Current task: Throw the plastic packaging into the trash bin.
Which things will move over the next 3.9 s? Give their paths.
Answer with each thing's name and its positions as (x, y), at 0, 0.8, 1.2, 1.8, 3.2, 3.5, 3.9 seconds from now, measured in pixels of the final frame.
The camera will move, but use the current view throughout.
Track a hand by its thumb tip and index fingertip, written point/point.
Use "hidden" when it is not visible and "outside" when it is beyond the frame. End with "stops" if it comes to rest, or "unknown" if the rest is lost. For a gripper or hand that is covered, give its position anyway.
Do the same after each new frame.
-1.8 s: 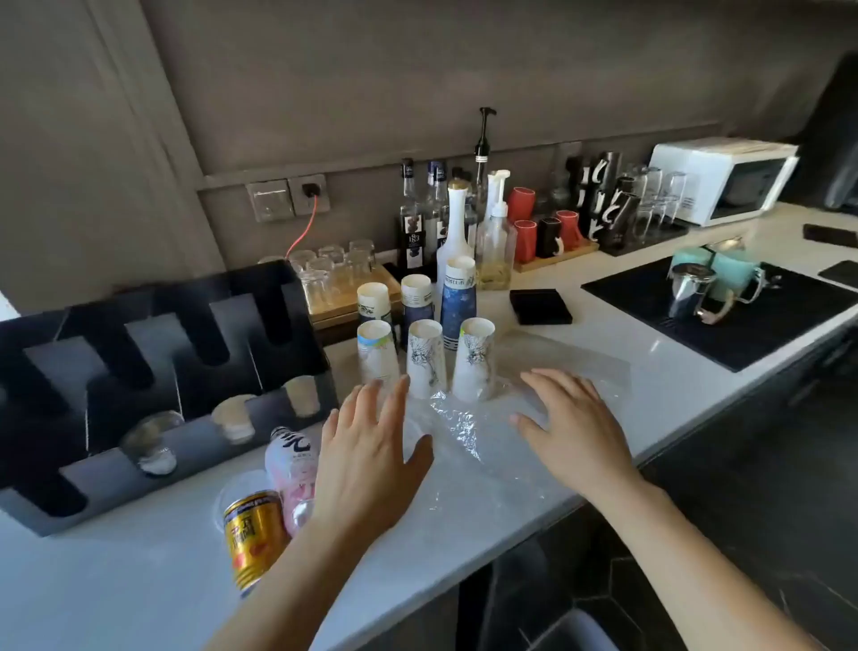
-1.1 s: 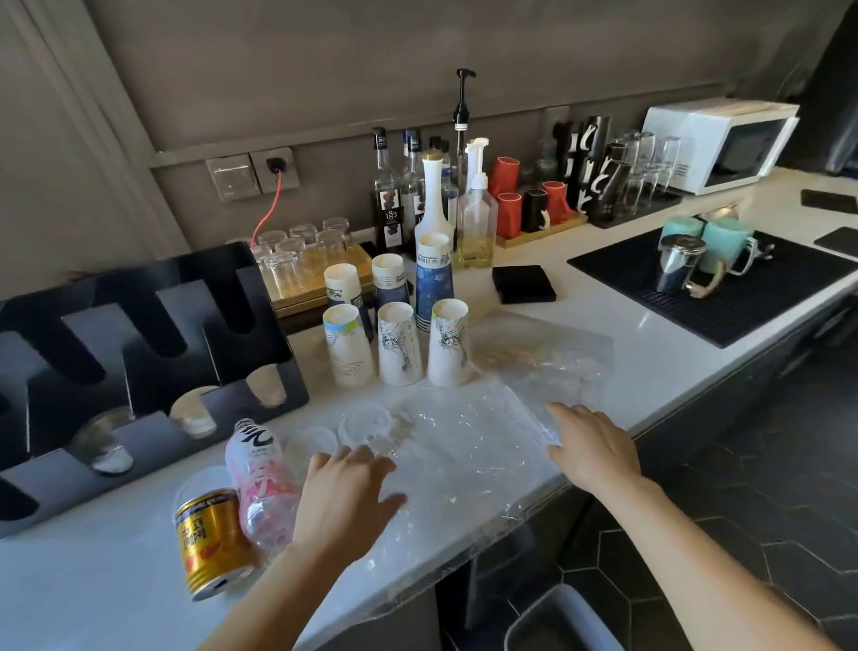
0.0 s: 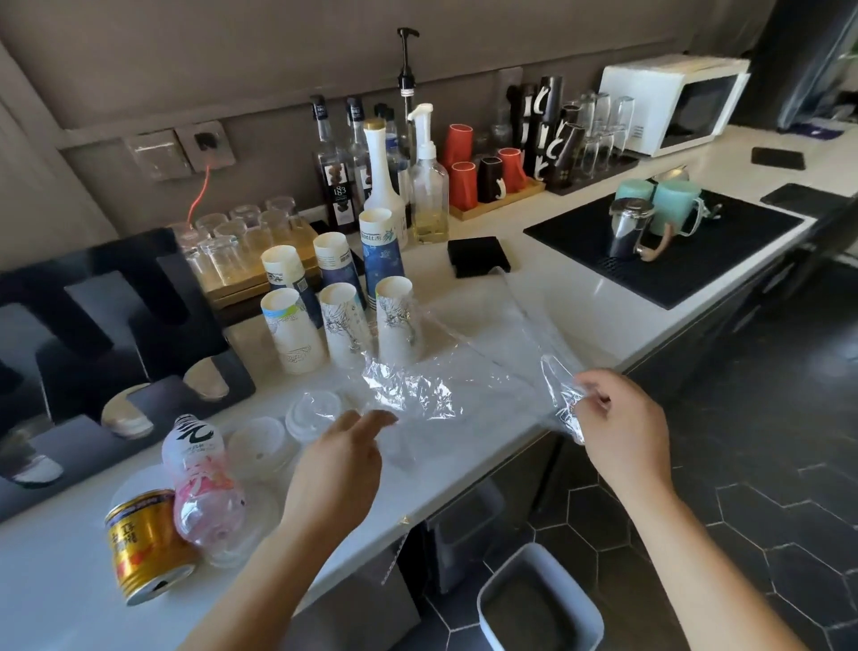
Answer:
clear plastic bag: (429, 416) (613, 498) (627, 526) (562, 561) (524, 590) (524, 591) (529, 623)
clear plastic bag: (516, 342) (763, 544) (805, 560) (649, 588) (551, 612) (556, 598) hidden
left hand: (362, 441)/(395, 411) (565, 534)/(583, 503) (582, 550)/(592, 517) (533, 582)/(549, 567) (524, 622)/(531, 602) (523, 625)/(532, 605) (534, 607)/(538, 580)
right hand: (585, 403)/(571, 381) (788, 632)/(768, 603) (770, 641)/(750, 611) (632, 621)/(631, 608) (515, 617)/(518, 614) (533, 615)/(536, 612) (546, 620)/(551, 603)

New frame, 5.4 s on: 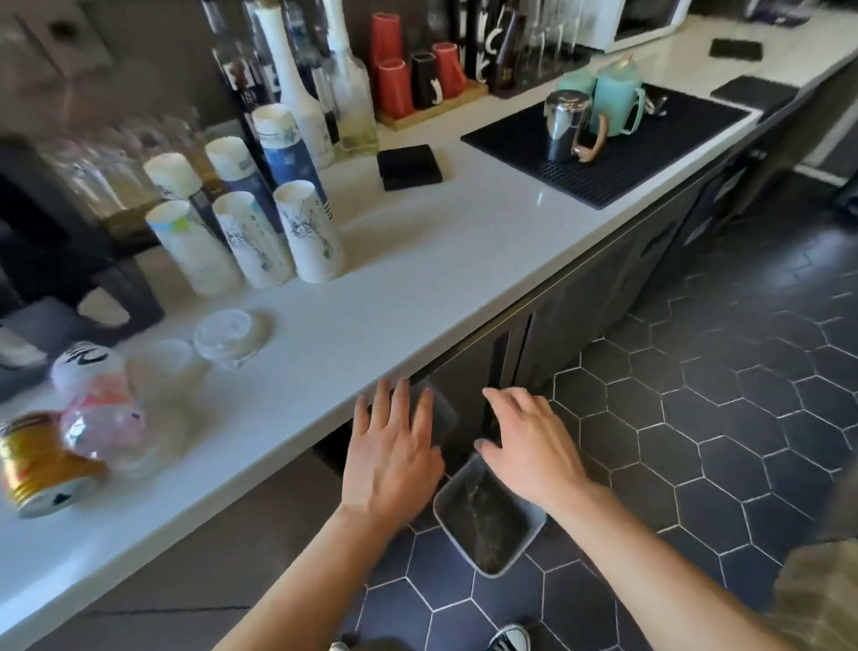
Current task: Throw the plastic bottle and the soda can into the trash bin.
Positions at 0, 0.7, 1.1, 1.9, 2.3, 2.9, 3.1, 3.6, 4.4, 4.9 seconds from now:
pink and white plastic bottle: (98, 400) (98, 400) (85, 392) (79, 350) (172, 321) (439, 320) (531, 349) (576, 466) (512, 514) (501, 514)
gold soda can: (47, 463) (47, 463) (74, 439) (38, 424) (129, 381) (359, 358) (432, 372) (481, 452) (464, 496) (472, 499)
left hand: (437, 441)/(424, 383) (56, 494)/(12, 436) (21, 459)/outside (7, 447)/outside (104, 410)/(28, 349) (357, 389)/(324, 307) (447, 399)/(419, 320) (493, 469)/(485, 408) (470, 505)/(472, 468) (473, 508)/(475, 483)
right hand: (475, 437)/(487, 384) (170, 436)/(179, 376) (36, 430)/(79, 378) (18, 395)/(69, 340) (116, 374)/(152, 316) (406, 376)/(440, 324) (526, 398)/(548, 355) (587, 490)/(598, 465) (504, 516)/(519, 516) (492, 509)/(509, 510)

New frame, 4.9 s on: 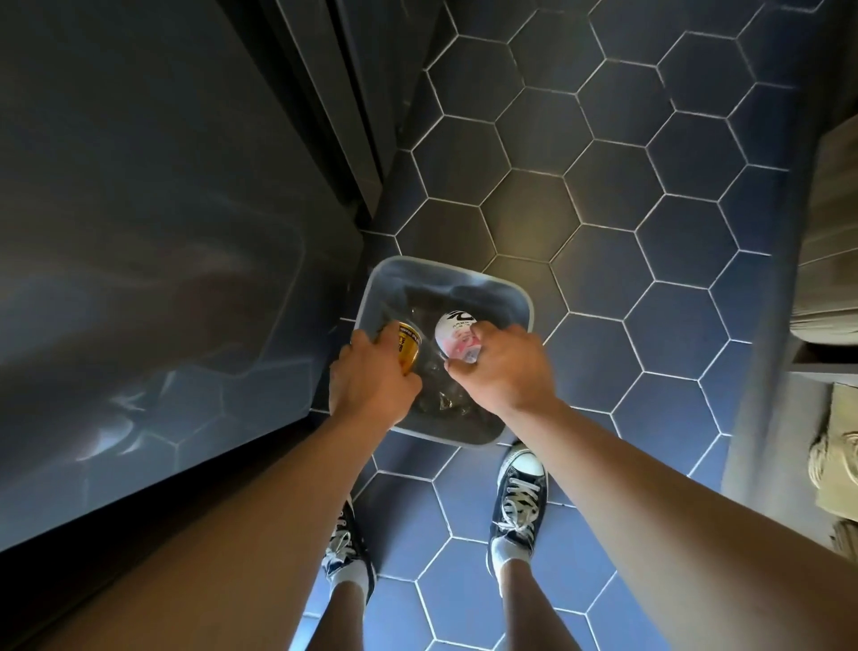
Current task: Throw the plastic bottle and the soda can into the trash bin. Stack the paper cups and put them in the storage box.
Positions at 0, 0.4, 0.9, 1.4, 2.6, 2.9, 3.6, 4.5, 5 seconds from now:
left hand: (413, 373)/(394, 328) (422, 368)/(402, 319) (416, 380)/(397, 325) (395, 394)/(354, 266) unknown
right hand: (448, 358)/(474, 336) (455, 368)/(474, 343) (462, 382)/(482, 335) (476, 370)/(512, 331) unknown

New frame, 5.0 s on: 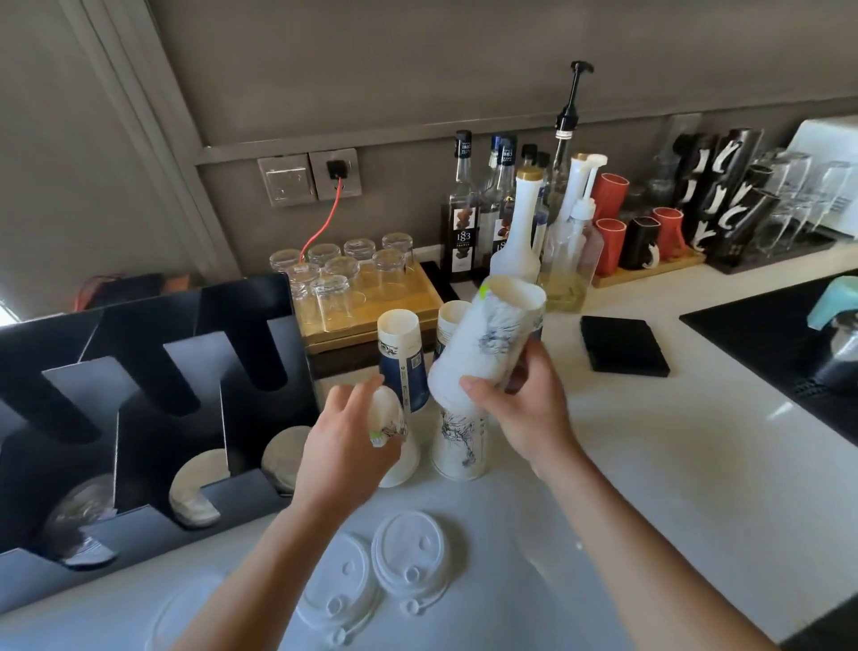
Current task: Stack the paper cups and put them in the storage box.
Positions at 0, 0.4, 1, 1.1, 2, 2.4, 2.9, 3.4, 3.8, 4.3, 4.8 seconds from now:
white paper cup with blue-green band: (391, 436) (392, 442) (391, 442) (396, 442) (431, 421) (441, 436) (398, 407) (335, 367) (297, 312) (239, 237) (229, 234)
white paper cup with sketch print: (487, 346) (471, 393) (484, 410) (497, 410) (531, 421) (518, 410) hidden hidden hidden hidden hidden
left hand: (397, 436)/(378, 375) (397, 446)/(380, 382) (396, 443)/(370, 383) (401, 439)/(372, 383) (396, 415)/(395, 392) (409, 443)/(417, 424) (423, 418)/(400, 383) (363, 397)/(331, 335) (190, 467)/(169, 427) (178, 467)/(156, 423) (177, 472)/(155, 419)
right hand: (464, 387)/(496, 346) (457, 434)/(483, 381) (475, 460)/(498, 405) (489, 459)/(513, 406) (530, 432)/(538, 355) (480, 454)/(500, 355) (439, 426)/(442, 396) (317, 445)/(341, 345) (283, 380)/(304, 301) (229, 304)/(262, 238) (223, 291)/(258, 230)

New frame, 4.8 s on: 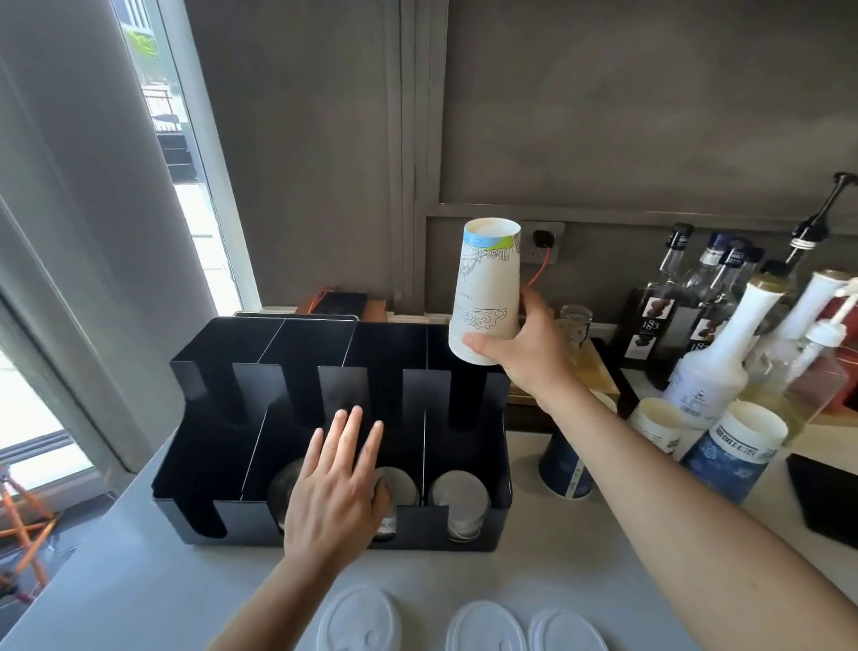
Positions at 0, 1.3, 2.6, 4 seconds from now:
white paper cup with blue-green band: (485, 291) (456, 343) (461, 402) (477, 400)
left hand: (374, 480)/(368, 427) (376, 477)/(366, 427) (373, 479)/(366, 430) (612, 454)/(597, 377)
right hand: (465, 338)/(501, 290) (454, 368)/(476, 329) (465, 369)/(453, 377) (726, 509)/(737, 499)

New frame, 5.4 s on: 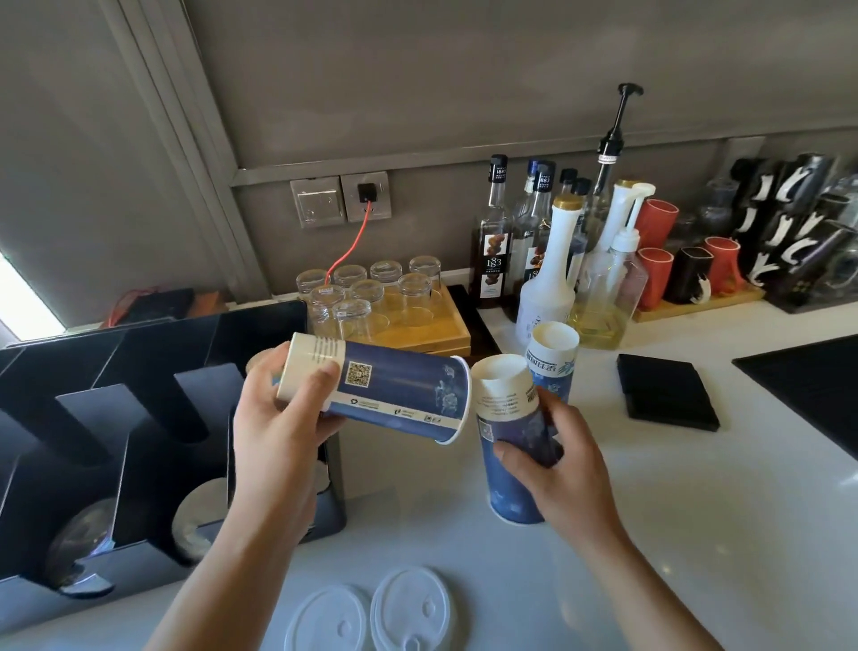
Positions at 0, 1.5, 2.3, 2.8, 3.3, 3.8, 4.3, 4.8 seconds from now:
blue paper cup: (378, 389) (502, 454) (418, 460) (410, 451) (427, 430) (441, 426) (450, 443) (431, 360)
blue paper cup: (513, 438) (527, 421) (419, 401) (408, 390) (442, 406) hidden hidden hidden
stack of blue paper cups: (550, 362) (550, 362) (542, 386) (541, 383) (565, 363) (573, 415) (544, 447) (519, 429)
left hand: (327, 371)/(317, 344) (549, 509)/(514, 411) (456, 476)/(421, 420) (447, 457)/(411, 410) (453, 476)/(423, 403) (469, 468)/(464, 381) (482, 494)/(483, 395) (394, 441)/(367, 420)
right hand: (501, 451)/(523, 394) (485, 485)/(495, 359) (521, 442)/(581, 394) (514, 440)/(543, 414) (613, 414)/(613, 346) (599, 455)/(575, 343) (514, 480)/(523, 385) (511, 417)/(508, 383)

